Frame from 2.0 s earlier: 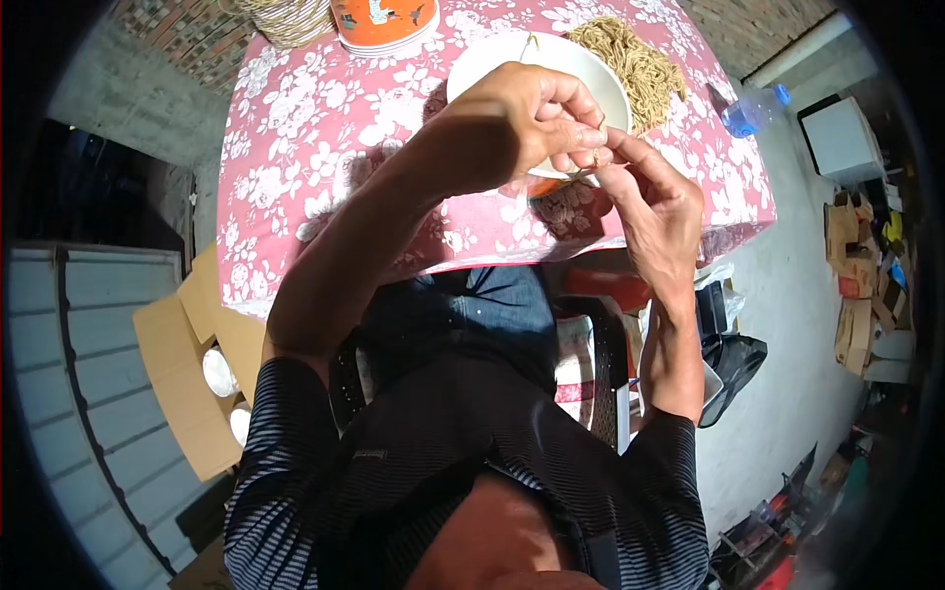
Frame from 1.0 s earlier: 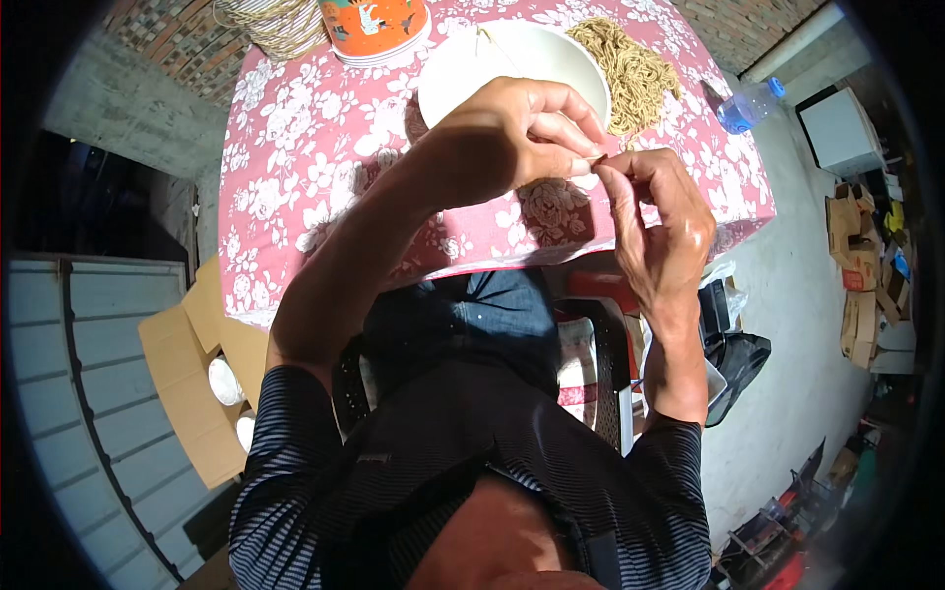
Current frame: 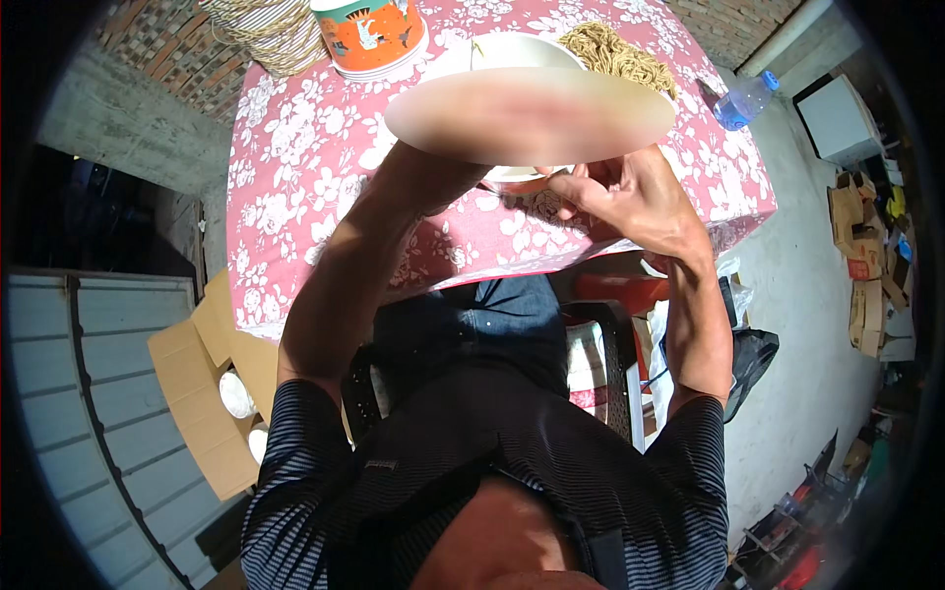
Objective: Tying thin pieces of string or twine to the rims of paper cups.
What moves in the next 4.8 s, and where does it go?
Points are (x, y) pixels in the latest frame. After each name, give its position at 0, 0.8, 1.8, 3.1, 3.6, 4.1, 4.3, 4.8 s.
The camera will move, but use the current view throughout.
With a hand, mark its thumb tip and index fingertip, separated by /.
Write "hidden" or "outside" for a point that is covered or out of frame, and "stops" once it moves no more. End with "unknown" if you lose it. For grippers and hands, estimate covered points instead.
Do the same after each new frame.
orange printed paper cup: (514, 97) (515, 96) (531, 106) (538, 102) (538, 106) (546, 112) stops
short piece of twine: (549, 173) (565, 170) (574, 124) (583, 119) (586, 122) (594, 123) (600, 121) (604, 116)
left hand: (549, 131)/(559, 127) (556, 137)/(556, 127) (556, 145)/(553, 149) (557, 139)/(562, 125) (559, 147)/(553, 145) (571, 142)/(564, 141) (562, 138)/(564, 140) (551, 168)/(557, 165)
right hand: (561, 165)/(547, 109) (567, 150)/(565, 142) (579, 156)/(587, 148) (580, 155)/(582, 156) (591, 151)/(591, 150) (597, 160)/(599, 157) (603, 161)/(606, 161) (615, 169)/(619, 167)

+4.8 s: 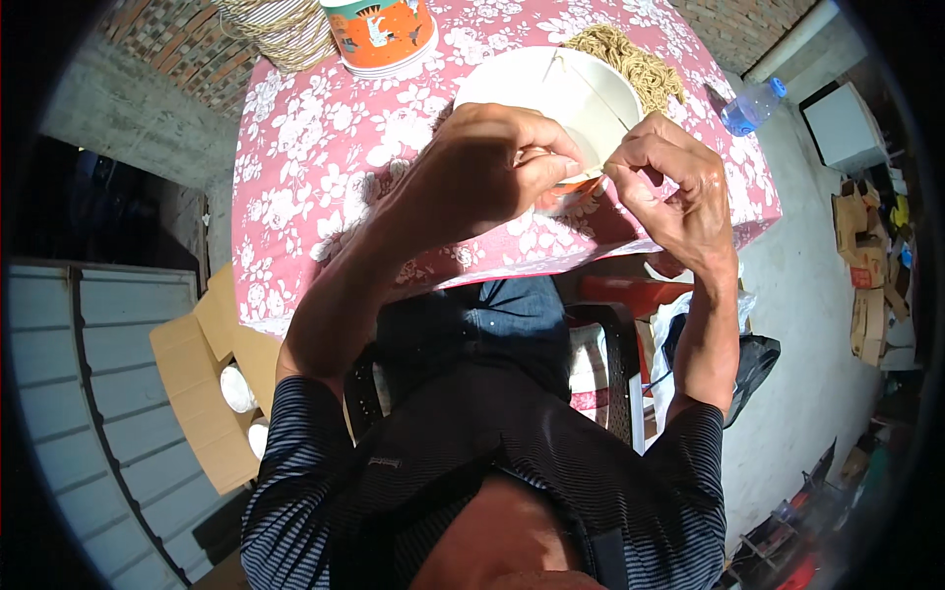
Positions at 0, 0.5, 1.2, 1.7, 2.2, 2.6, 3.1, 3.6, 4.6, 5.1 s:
orange printed paper cup: (554, 115) (573, 94) (580, 135) (548, 150) (414, 57) hidden outside outside stops
short piece of twine: (611, 118) (633, 105) (654, 138) (579, 90) hidden hidden hidden hidden hidden hidden
short stack of orange paper cups: (385, 49) (385, 49) (385, 49) (385, 49) (385, 49) (385, 49) (385, 49) (385, 49) (399, 42) (436, 30)
orange printed paper cup: (380, 31) (380, 31) (380, 31) (380, 31) (380, 31) (380, 31) (380, 31) (380, 31) (428, 15) outside
left hand: (558, 169)/(564, 166) (560, 170)/(559, 160) (531, 187)/(526, 176) (520, 171)/(525, 159) (296, 69)/(283, 61) (387, 114)/(366, 95) (377, 131)/(367, 100) (386, 123)/(371, 111) (365, 45)/(384, 37) (402, 27)/(415, 27)
right hand: (621, 171)/(625, 169) (633, 159)/(639, 158) (708, 116)/(702, 121) (689, 152)/(684, 154) (498, 79)/(522, 37) unknown

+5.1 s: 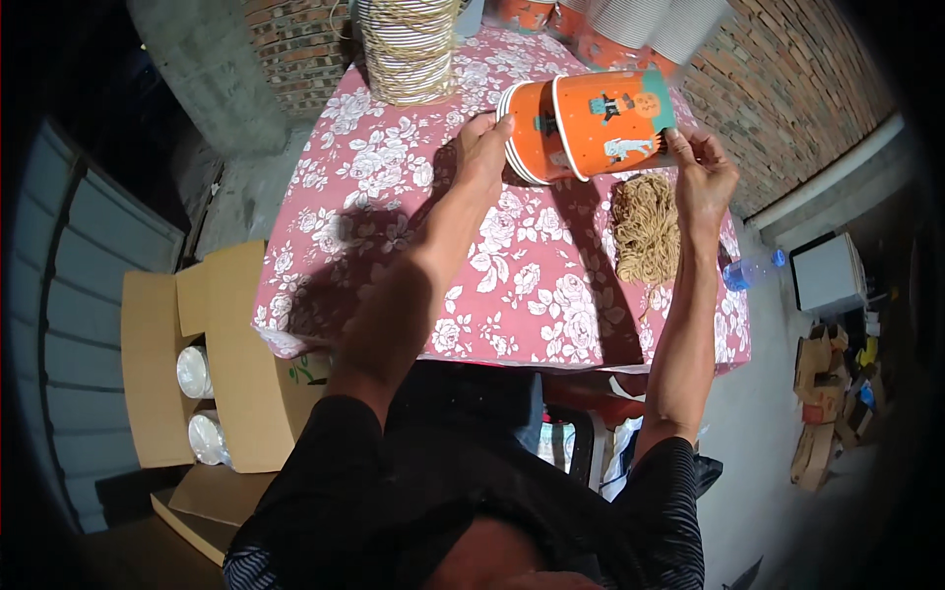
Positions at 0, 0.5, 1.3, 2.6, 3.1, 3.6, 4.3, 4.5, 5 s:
short stack of orange paper cups: (534, 133) (484, 164) stops
orange printed paper cup: (613, 122) (573, 177) (526, 223) (521, 233) stops
short piece of twine: hidden hidden (650, 297) (612, 326) (586, 361) (611, 370) (564, 339) (549, 344) (553, 338)
left hand: (509, 117)/(516, 120) (409, 119)/(398, 118) (522, 298)/(535, 278) (615, 317)/(616, 315) (593, 314)/(596, 318) (582, 350)/(583, 353) (549, 360)/(552, 342) (560, 362)/(563, 347) (548, 341)/(548, 330)
right hand: (672, 131)/(673, 128) (648, 226)/(633, 226) (656, 309)/(653, 312) (604, 349)/(607, 349) (590, 388)/(589, 391) (679, 353)/(678, 339) (584, 337)/(593, 302) (568, 343)/(577, 308) (560, 343)/(567, 317)

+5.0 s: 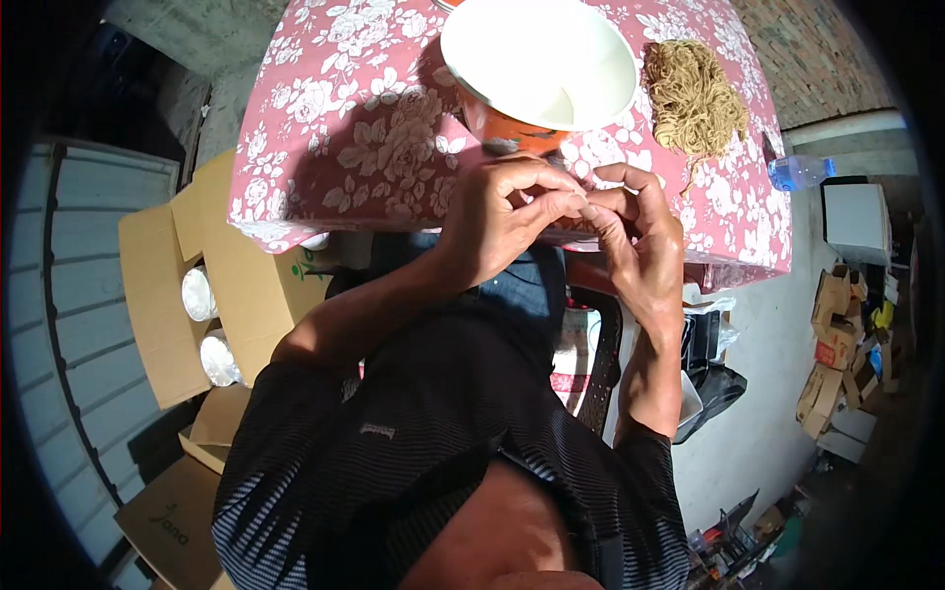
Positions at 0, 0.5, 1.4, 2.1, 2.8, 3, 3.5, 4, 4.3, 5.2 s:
orange printed paper cup: (536, 74) (536, 74) (537, 65) (530, 64) (521, 60) (526, 61) (526, 66) (506, 62) (496, 64) (498, 64)
short piece of twine: (582, 199) (575, 198) (577, 162) (566, 148) (559, 136) (558, 138) (562, 134) (556, 142) (576, 140) (566, 97)
left hand: (575, 202)/(576, 189) (568, 210)/(569, 176) (546, 134)/(566, 90) (545, 135)/(559, 95) (550, 142)/(565, 95) (547, 143)/(565, 103) (539, 108)/(560, 110) (558, 113)/(553, 108) (553, 119)/(538, 111) (549, 112)/(547, 106)
right hand: (590, 206)/(599, 174) (584, 207)/(583, 196) (593, 180)/(590, 179) (578, 159)/(579, 160) (571, 146)/(573, 148) (574, 143)/(577, 144) (569, 142)/(578, 143) (574, 145)/(581, 139) (589, 141)/(595, 113) (572, 122)/(567, 118)

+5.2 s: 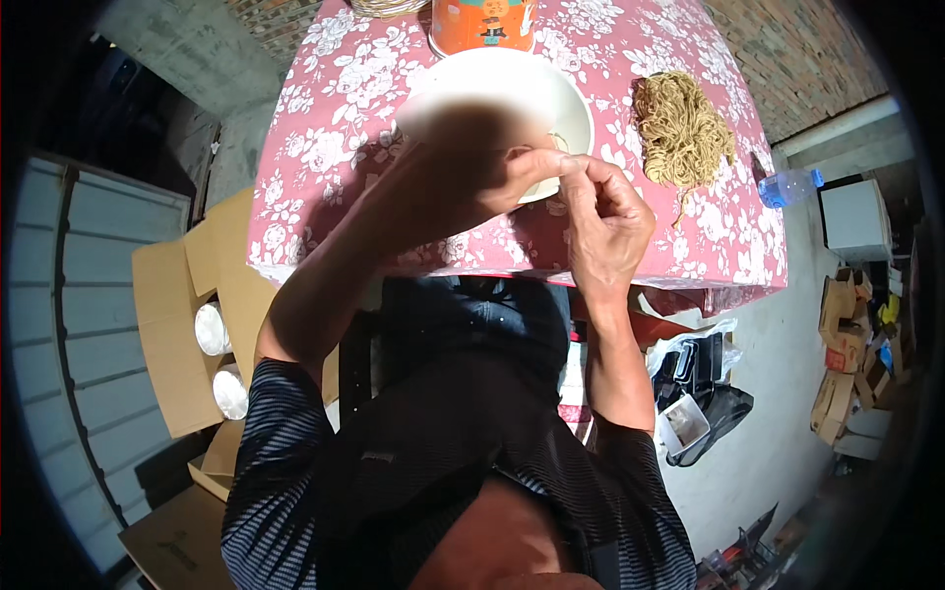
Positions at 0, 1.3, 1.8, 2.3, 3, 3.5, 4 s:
orange printed paper cup: (499, 118) (524, 122) (518, 124) (532, 123) (531, 122) (525, 126) (520, 118)
short piece of twine: (561, 147) (631, 210) (628, 196) (623, 193) (618, 180) (597, 187) (610, 183)
left hand: (546, 164)/(544, 158) (634, 194)/(612, 196) (632, 176)/(619, 171) (612, 200)/(632, 181) (606, 179)/(602, 173) (590, 168)/(583, 156) (591, 176)/(589, 165)
right hand: (567, 171)/(563, 166) (675, 209)/(650, 192) (623, 216)/(615, 219) (621, 213)/(613, 214) (604, 193)/(603, 190) (604, 191)/(604, 186) (614, 191)/(618, 184)

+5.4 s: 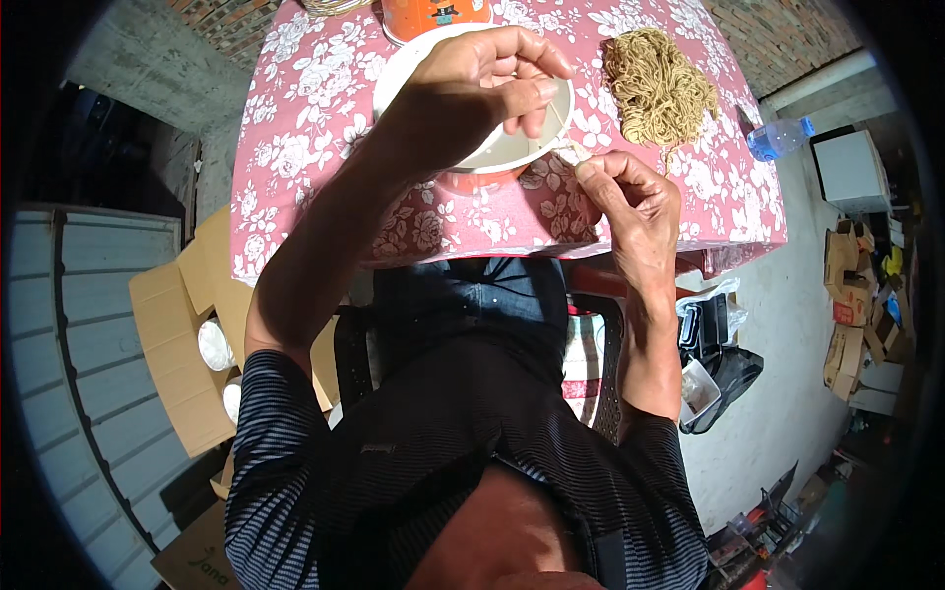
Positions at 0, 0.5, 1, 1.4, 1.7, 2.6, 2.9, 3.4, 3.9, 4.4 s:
orange printed paper cup: (475, 106) (484, 89) (483, 95) (526, 100) (493, 111) (502, 107) (537, 100) (440, 128) (350, 99) (354, 122)
short piece of twine: (564, 147) (593, 181) (638, 178) (652, 181) (645, 149) (591, 194) (540, 144) (547, 180) (519, 200) (534, 254)
left hand: (547, 93)/(563, 85) (569, 172)/(577, 158) (516, 175)/(523, 165) (441, 138)/(456, 130) (359, 104)/(394, 111) (585, 189)/(569, 147) (549, 196)/(575, 185) (509, 135)/(506, 136) (422, 131)/(396, 100) (266, 87)/(325, 78)
right hand: (585, 167)/(579, 177) (641, 184)/(624, 167) (760, 206)/(738, 213) (799, 219)/(774, 210) (797, 195)/(779, 178) (616, 174)/(566, 210) (615, 139)/(583, 166) (578, 146)/(557, 147) (638, 232)/(617, 226) (664, 249)/(631, 242)

